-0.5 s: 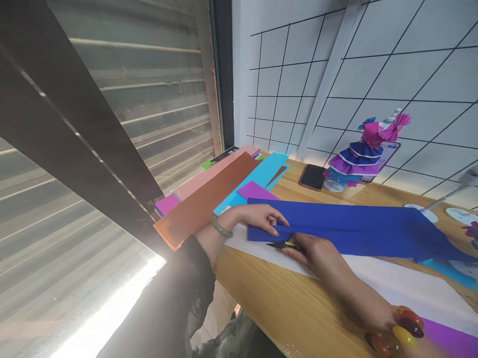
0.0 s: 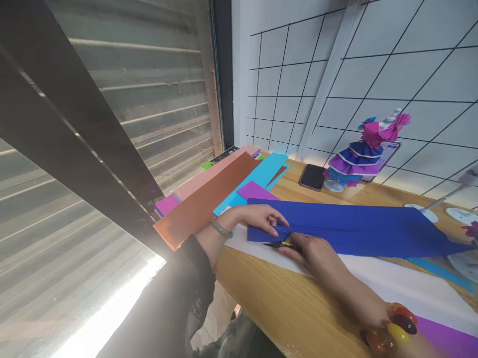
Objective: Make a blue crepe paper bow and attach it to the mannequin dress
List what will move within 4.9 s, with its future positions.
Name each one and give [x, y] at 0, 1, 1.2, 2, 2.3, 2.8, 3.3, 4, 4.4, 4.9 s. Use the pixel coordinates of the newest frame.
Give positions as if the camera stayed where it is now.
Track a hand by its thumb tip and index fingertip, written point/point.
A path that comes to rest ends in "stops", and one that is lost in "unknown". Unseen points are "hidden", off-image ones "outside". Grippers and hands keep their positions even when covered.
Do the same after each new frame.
yellow-handled scissors: [282, 245] [278, 245] [276, 245] [277, 245] [274, 245] [275, 244] [272, 245] [269, 244] [264, 245] [262, 246]
left hand: [279, 239]/[291, 229] [272, 238]/[285, 228] stops
right hand: [281, 248]/[287, 251] [277, 248]/[287, 251] [275, 248]/[286, 251] [275, 248]/[287, 252] [273, 248]/[285, 253] [272, 247]/[284, 252] [270, 248]/[282, 252] [267, 247]/[276, 251] [264, 248]/[273, 250] [262, 248]/[271, 251]

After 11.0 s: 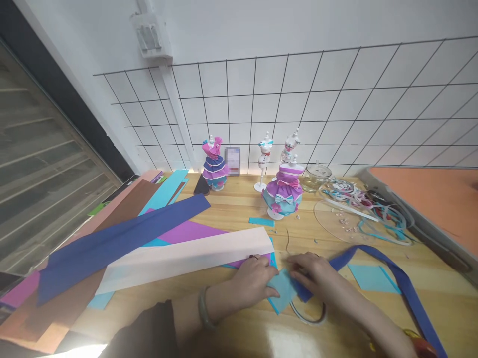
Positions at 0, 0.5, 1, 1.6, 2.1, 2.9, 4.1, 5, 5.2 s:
narrow dark blue crepe paper strip: [371, 252] [364, 249] [364, 249] [366, 249] [351, 251] [345, 250] [347, 249] stops
folded light blue crepe paper piece: [282, 290] [291, 279] [286, 249] [273, 244] [262, 233] [260, 241] [261, 240] [268, 246] [268, 246]
left hand: [279, 303]/[277, 278] [277, 285]/[276, 268] [283, 254]/[289, 246] [278, 248]/[276, 243] [273, 240]/[277, 238] [264, 232]/[272, 234] [269, 233]/[273, 237] [264, 229]/[270, 232] [264, 229]/[270, 231]
right hand: [292, 274]/[284, 268] [295, 264]/[286, 247] [295, 240]/[290, 231] [302, 275]/[302, 282] [272, 236]/[270, 241] [269, 234]/[268, 239] [270, 235]/[267, 237] [283, 236]/[278, 227] [281, 238]/[276, 229]

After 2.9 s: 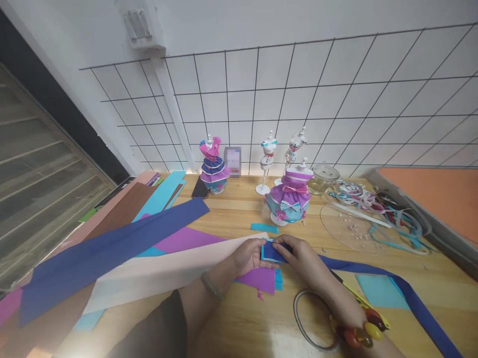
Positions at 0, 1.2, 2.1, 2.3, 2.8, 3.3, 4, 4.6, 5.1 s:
folded light blue crepe paper piece: [264, 253] [265, 252] [273, 258] [273, 259] [272, 257] [272, 247] stops
right hand: [274, 245]/[272, 249] [275, 246]/[272, 247] [290, 248]/[283, 236] [288, 250]/[281, 238] [287, 249]/[280, 240] [285, 249]/[282, 247] [286, 248]/[293, 255] stops

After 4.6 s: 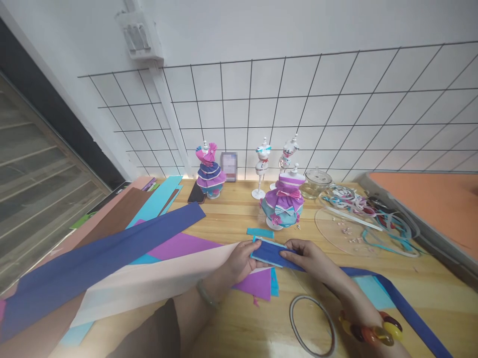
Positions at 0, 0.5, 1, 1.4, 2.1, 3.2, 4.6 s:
left hand: [261, 241]/[273, 244] [266, 246]/[274, 245] [268, 249]/[274, 246] [268, 249]/[274, 246] [268, 249]/[273, 247] [264, 244]/[274, 246] [264, 243]/[272, 247]
right hand: [281, 253]/[286, 259] [281, 252]/[289, 260] [281, 252]/[282, 251] [281, 252]/[276, 247] [281, 253]/[284, 255] [282, 255]/[289, 264] [283, 255]/[288, 263]

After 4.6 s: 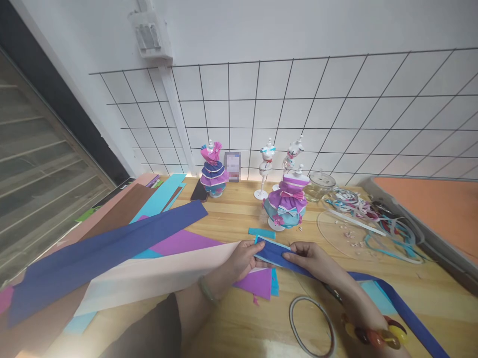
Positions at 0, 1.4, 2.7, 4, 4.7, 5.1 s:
yellow-handled scissors: [334, 292] [334, 292] hidden hidden [311, 301] [301, 307]
narrow dark blue crepe paper strip: [361, 276] [363, 275] [362, 274] [364, 277] [348, 263] [342, 255]
folded light blue crepe paper piece: [270, 251] [271, 252] [264, 297] [261, 293] [261, 294] [266, 297]
left hand: [266, 243]/[274, 247] [267, 244]/[274, 249] [283, 294]/[275, 290] [281, 288]/[274, 284] [281, 285]/[277, 283] [288, 286]/[282, 286]
right hand: [284, 255]/[289, 263] [285, 256]/[290, 261] [276, 282]/[281, 283] unknown

